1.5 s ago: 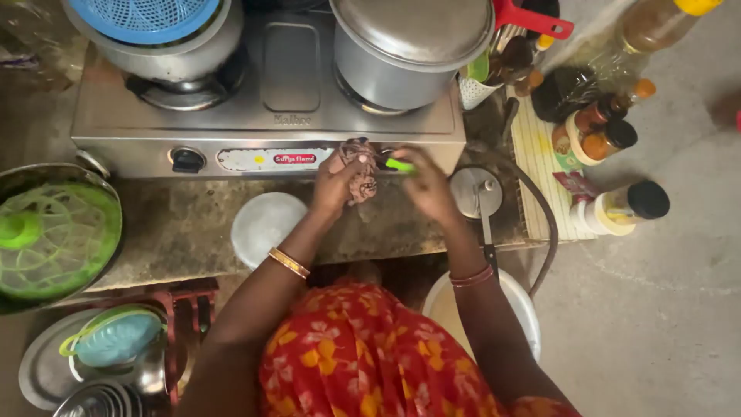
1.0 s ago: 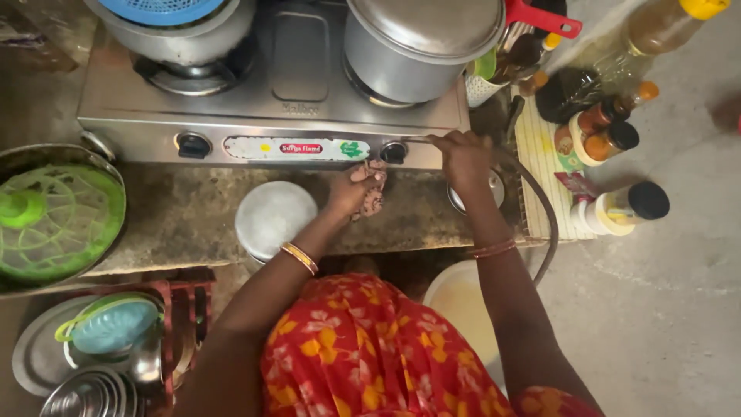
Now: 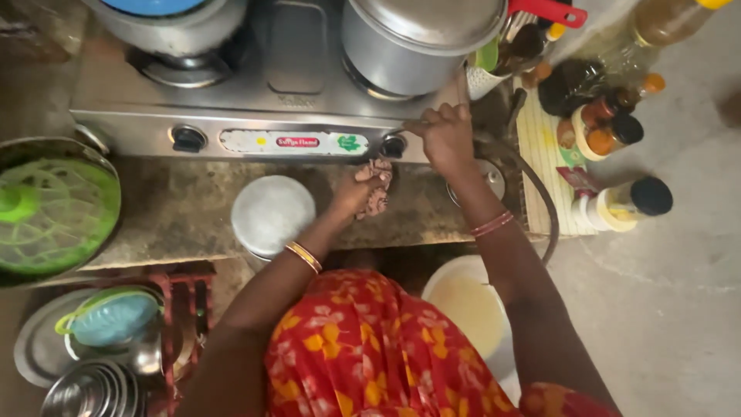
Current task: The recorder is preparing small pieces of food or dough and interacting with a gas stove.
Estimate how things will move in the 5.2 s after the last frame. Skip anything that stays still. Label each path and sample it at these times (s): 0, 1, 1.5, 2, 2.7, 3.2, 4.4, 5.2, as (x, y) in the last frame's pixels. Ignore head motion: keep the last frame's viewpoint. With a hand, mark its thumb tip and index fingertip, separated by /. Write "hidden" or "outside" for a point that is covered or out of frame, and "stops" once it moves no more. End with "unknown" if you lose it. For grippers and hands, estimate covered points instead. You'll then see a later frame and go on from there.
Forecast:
pinkish-brown patterned cloth: (375, 189) (376, 131) (370, 138) stops
small green-handled knife: (408, 129) (421, 140) (428, 149) (422, 160) (423, 156) (422, 154) (421, 163) (416, 172)
left hand: (383, 181)/(382, 178) (375, 145)/(383, 125) (362, 158)/(376, 131) (363, 158)/(374, 130) (359, 154)/(373, 127) stops
right hand: (425, 132)/(409, 126) (437, 150)/(424, 138) (441, 161)/(433, 144) (422, 162)/(420, 151) (435, 173)/(429, 156) (434, 169)/(428, 155) (436, 185)/(425, 160) (428, 195)/(418, 168)

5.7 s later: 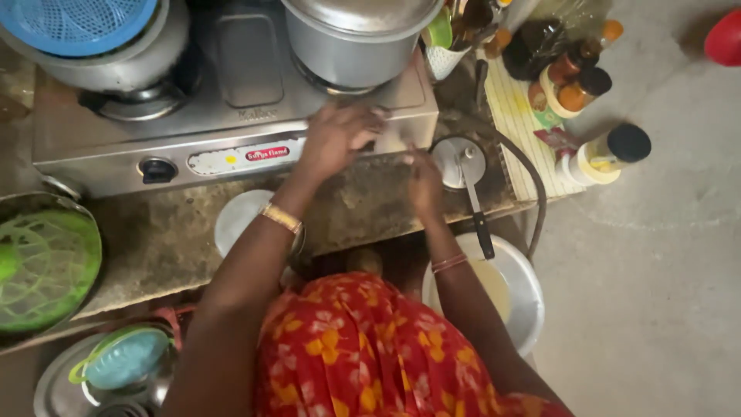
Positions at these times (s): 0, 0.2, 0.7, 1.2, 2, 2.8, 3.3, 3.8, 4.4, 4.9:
pinkish-brown patterned cloth: (368, 123) (358, 112) (331, 142) (349, 186) (368, 134) (390, 139) (365, 179) (358, 185) (338, 197) (340, 158)
small green-handled knife: (411, 147) (410, 136) (407, 132) (361, 115) (383, 108) (383, 108) (383, 108) (383, 108) (383, 108) (397, 129)
left hand: (361, 148)/(378, 123) (381, 147)/(380, 139) (342, 158)/(346, 132) (358, 179)/(351, 174) (344, 153)/(342, 119) (340, 148)/(341, 117) (341, 159)/(339, 118) (339, 155)/(342, 126) (337, 180)/(337, 169) (340, 157)/(334, 141)
right hand: (414, 168)/(408, 146) (419, 160)/(414, 134) (414, 151)/(410, 129) (367, 121)/(361, 104) (364, 154)/(354, 128) (379, 148)/(372, 133) (381, 161)/(380, 149) (366, 161)/(358, 158) (340, 194)/(337, 179) (374, 124)/(378, 113)

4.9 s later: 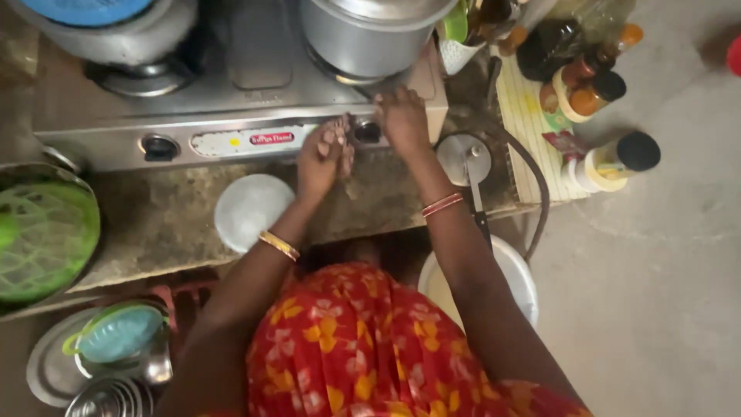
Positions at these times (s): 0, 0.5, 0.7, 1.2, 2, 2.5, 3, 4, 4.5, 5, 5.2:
pinkish-brown patterned cloth: (339, 144) (356, 109) (360, 111) stops
small green-handled knife: (398, 115) (411, 134) (409, 130) (405, 131) (404, 132) (387, 151) (394, 153) (370, 181) (366, 174) (374, 183) (368, 176)
left hand: (339, 143)/(333, 126) (349, 114)/(349, 95) (358, 115)/(356, 95) (357, 120)/(359, 96) (356, 115)/(348, 98) (351, 125)/(353, 104) stops
right hand: (376, 110)/(381, 99) (417, 139)/(411, 131) (415, 138)/(405, 129) (410, 133)/(404, 129) (408, 131)/(412, 129) (398, 153)/(396, 147) (396, 154)/(394, 149) (369, 159)/(366, 152) (367, 150)/(367, 147) (371, 163)/(369, 156) (367, 154)/(364, 149)

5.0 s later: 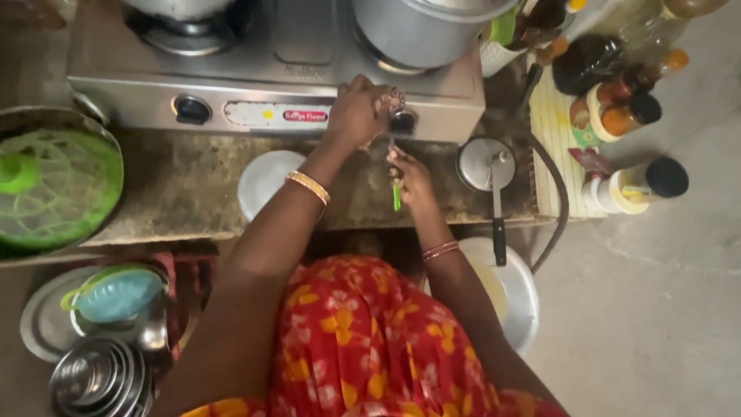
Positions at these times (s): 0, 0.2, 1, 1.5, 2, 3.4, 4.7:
pinkish-brown patterned cloth: (393, 102) (390, 100) (393, 103) (394, 100) (394, 102) (404, 111) (416, 83)
small green-handled knife: (395, 171) (390, 164) (437, 118) (440, 120) (445, 116) (451, 111) (463, 92)
left hand: (388, 105)/(391, 86) (386, 108)/(388, 88) (390, 109)/(392, 89) (388, 109)/(390, 88) (386, 109)/(388, 85) (401, 123)/(411, 116) (398, 96)/(406, 78)
right hand: (393, 151)/(391, 144) (390, 142)/(387, 136) (447, 130)/(445, 122) (443, 126)/(437, 118) (447, 122)/(442, 114) (455, 119)/(456, 111) (433, 85)/(432, 75)

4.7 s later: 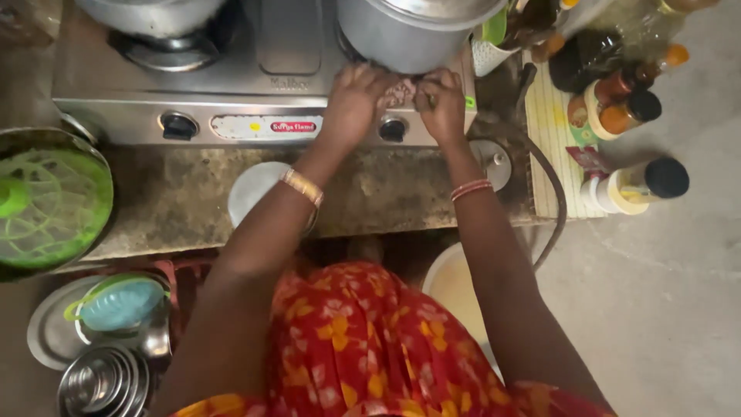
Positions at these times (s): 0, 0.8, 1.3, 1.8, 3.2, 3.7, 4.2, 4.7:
pinkish-brown patterned cloth: (397, 93) (390, 127) (374, 147) (387, 142) (367, 149) (369, 170) (368, 186) (375, 176)
left hand: (380, 107)/(386, 88) (386, 128)/(378, 97) (365, 128)/(365, 116) (371, 131)/(377, 116) (359, 150)/(372, 120) (355, 168)/(352, 146) (367, 184)/(364, 168) (362, 189)/(359, 167)
right hand: (416, 93)/(414, 83) (409, 113)/(411, 106) (400, 130)/(393, 114) (409, 135)/(410, 123) (375, 150)/(373, 136) (389, 163)/(389, 152) (379, 162)/(375, 158) (408, 139)/(414, 132)

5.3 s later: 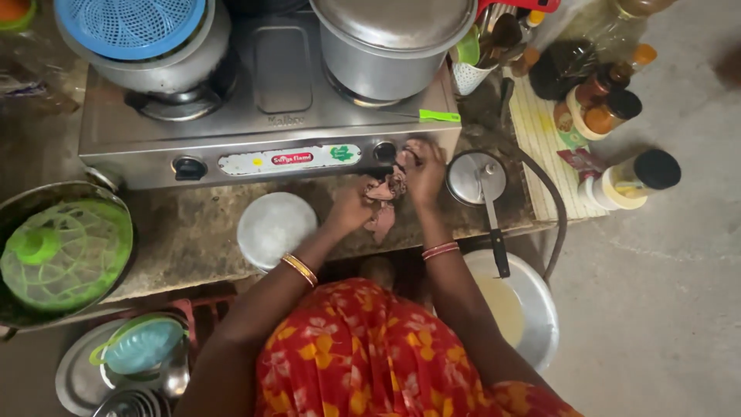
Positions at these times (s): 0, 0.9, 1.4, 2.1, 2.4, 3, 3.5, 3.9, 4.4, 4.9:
pinkish-brown patterned cloth: (388, 195) (378, 199) (359, 207) (359, 206) (350, 220) (378, 204) (394, 208) (394, 206) (354, 206) (343, 212)
left hand: (377, 203)/(376, 185) (378, 211)/(377, 194) (365, 211)/(354, 177) (361, 203)/(359, 187) (358, 220)/(354, 209) (373, 215)/(375, 194) (394, 207)/(396, 193) (391, 213)/(393, 198) (351, 199)/(358, 187) (340, 211)/(340, 196)
right hand: (406, 152)/(412, 143) (392, 162)/(391, 161) (370, 166)/(365, 163) (360, 154)/(359, 135) (358, 170)/(362, 148) (426, 138)/(422, 125) (406, 146)/(400, 133) (404, 152)/(403, 132) (376, 158)/(384, 147) (335, 153)/(333, 128)

